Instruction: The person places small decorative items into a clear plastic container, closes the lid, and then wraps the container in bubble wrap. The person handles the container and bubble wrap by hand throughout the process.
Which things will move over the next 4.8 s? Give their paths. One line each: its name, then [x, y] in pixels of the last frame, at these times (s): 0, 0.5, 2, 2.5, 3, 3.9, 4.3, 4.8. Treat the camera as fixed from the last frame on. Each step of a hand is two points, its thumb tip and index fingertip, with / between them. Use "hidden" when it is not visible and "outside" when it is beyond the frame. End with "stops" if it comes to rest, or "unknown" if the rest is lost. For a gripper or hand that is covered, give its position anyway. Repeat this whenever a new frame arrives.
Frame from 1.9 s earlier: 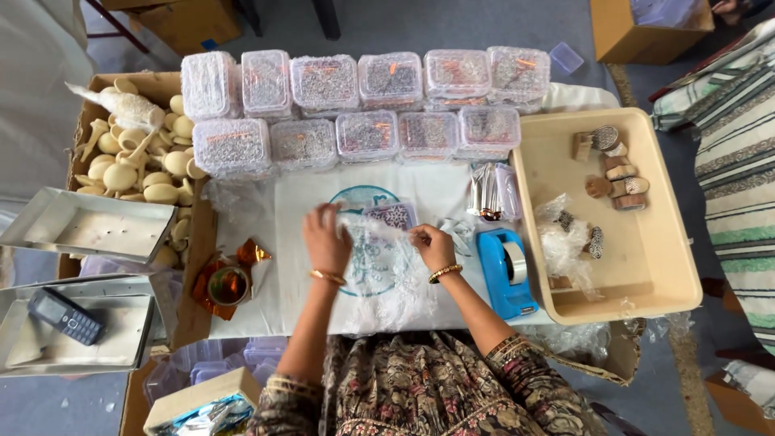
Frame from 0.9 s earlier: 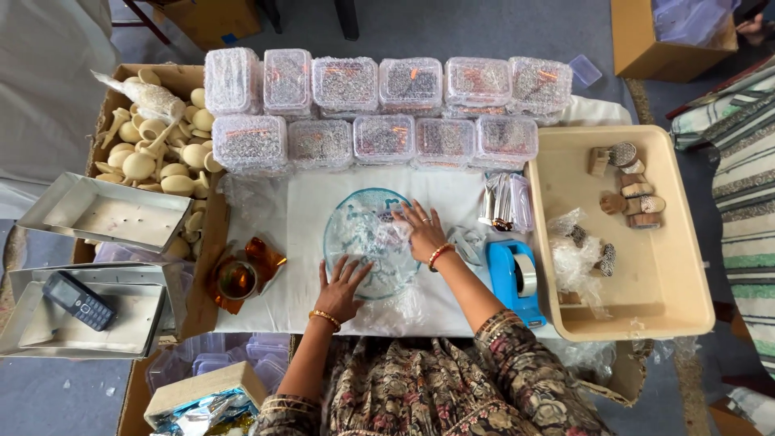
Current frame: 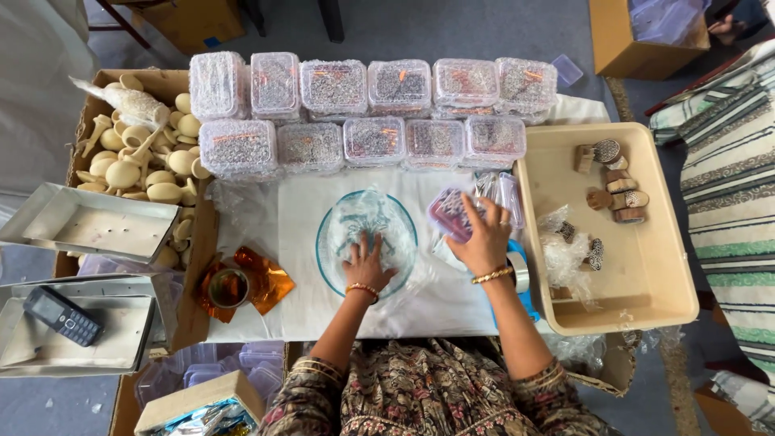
small clear plastic container with patterned block: [453, 214] [383, 252] [380, 263] [387, 253] stops
clear bubble wrap sheet: [378, 248] [369, 246] [372, 243] [388, 236] [385, 238] [383, 247] stops
left hand: [396, 273]/[379, 235] [366, 275]/[355, 246] [376, 288]/[375, 288] [380, 256]/[379, 249] [371, 247]/[371, 245] [376, 234]/[379, 233] [371, 249]/[377, 233] [376, 235]/[379, 235]
right hand: [448, 238]/[463, 196] [380, 274]/[389, 234] [387, 246]/[385, 240] [393, 280]/[395, 256] [396, 272]/[399, 260] [391, 250]/[390, 205] [396, 253]/[386, 227] [394, 252]/[384, 220]

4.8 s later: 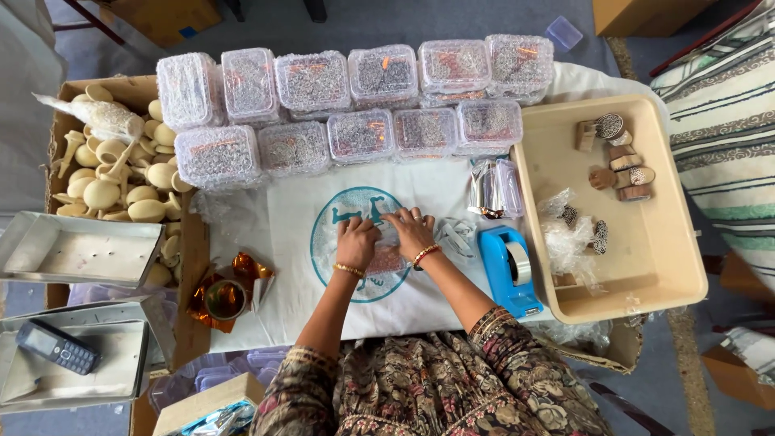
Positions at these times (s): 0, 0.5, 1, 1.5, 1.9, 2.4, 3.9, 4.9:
left hand: [375, 236]/[378, 236] [378, 264]/[384, 247] [376, 262]/[391, 237] [380, 260]/[388, 220] [377, 261]/[390, 226] [382, 265]/[396, 225] [385, 260]/[403, 242] [386, 263]/[383, 222]
right hand: [394, 250]/[382, 219] [391, 250]/[391, 233] [404, 249]/[401, 228] [415, 237]/[414, 224] [417, 248]/[424, 205] [421, 230]/[418, 222] [419, 234]/[421, 226] [394, 250]/[390, 235]

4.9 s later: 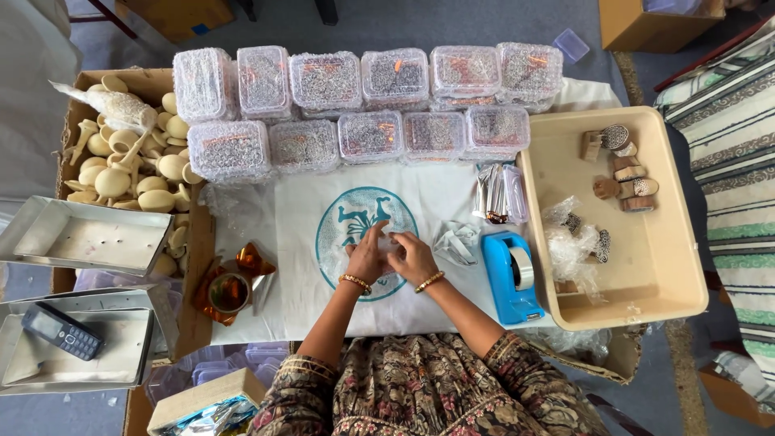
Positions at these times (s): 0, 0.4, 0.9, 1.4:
clear bubble wrap sheet: [379, 252] [382, 253] [358, 263] [368, 256]
left hand: [387, 264]/[385, 223] [388, 263]/[390, 233] [353, 274]/[308, 254] [358, 273]/[351, 230]
right hand: [396, 251]/[392, 236] [397, 257]/[390, 252] [390, 263]/[362, 248] [381, 279]/[369, 241]

